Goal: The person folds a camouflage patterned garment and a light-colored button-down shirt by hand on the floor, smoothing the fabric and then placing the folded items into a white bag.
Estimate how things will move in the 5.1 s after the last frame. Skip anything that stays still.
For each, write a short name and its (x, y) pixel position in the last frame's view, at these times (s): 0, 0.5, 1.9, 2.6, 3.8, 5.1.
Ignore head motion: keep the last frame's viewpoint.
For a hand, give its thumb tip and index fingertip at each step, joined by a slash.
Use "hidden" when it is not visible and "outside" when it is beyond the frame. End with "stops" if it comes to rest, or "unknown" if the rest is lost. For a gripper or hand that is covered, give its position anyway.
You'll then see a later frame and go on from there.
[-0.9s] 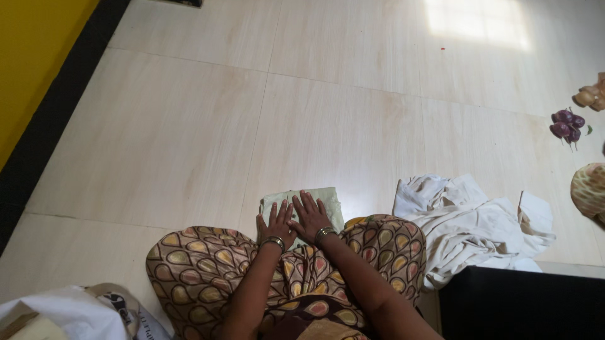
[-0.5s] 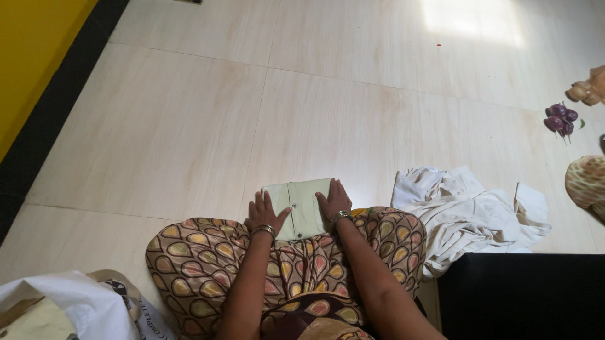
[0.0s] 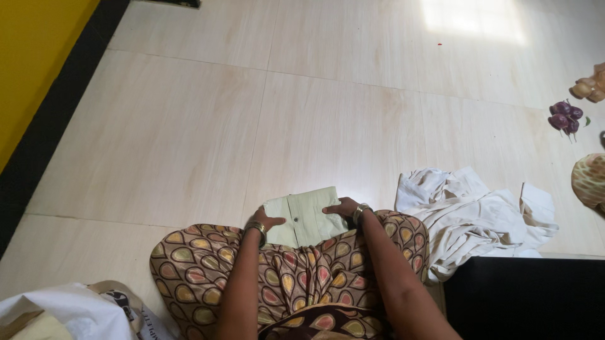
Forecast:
light green button-down shirt: (303, 218) (287, 190) (287, 197) (287, 201) (297, 211) (294, 202)
left hand: (285, 219)/(271, 207) (260, 217)/(261, 199) (271, 201)/(256, 193) (292, 198)/(279, 178) (308, 246)/(296, 250) (308, 244)/(317, 234)
right hand: (324, 211)/(334, 209) (328, 212)/(322, 196) (318, 184)/(324, 168) (285, 190)/(292, 168) (312, 209)/(331, 201) (305, 217)/(300, 219)

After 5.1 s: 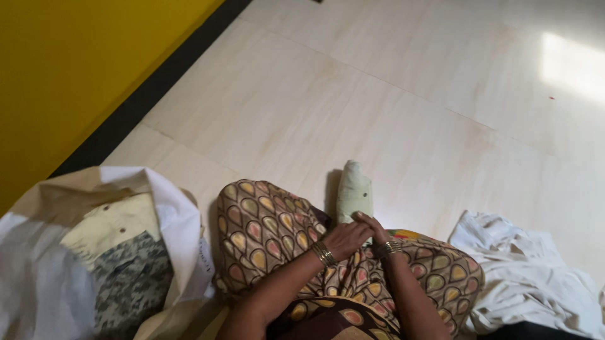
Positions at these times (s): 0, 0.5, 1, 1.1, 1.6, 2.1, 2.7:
light green button-down shirt: (355, 196) (348, 179) (81, 255) (70, 275) (107, 254) (107, 254) hidden
left hand: (359, 237)/(371, 231) (299, 256)/(294, 223) (195, 296)/(192, 282) (201, 301)/(197, 288) (191, 300)/(169, 284) (292, 275)/(286, 247) (357, 255)/(354, 242)
right hand: (362, 212)/(354, 214) (348, 194)/(354, 183) (143, 256)/(110, 209) (120, 262)/(93, 230) (180, 218)/(161, 187) (369, 209)/(374, 193) (514, 311)/(545, 312)

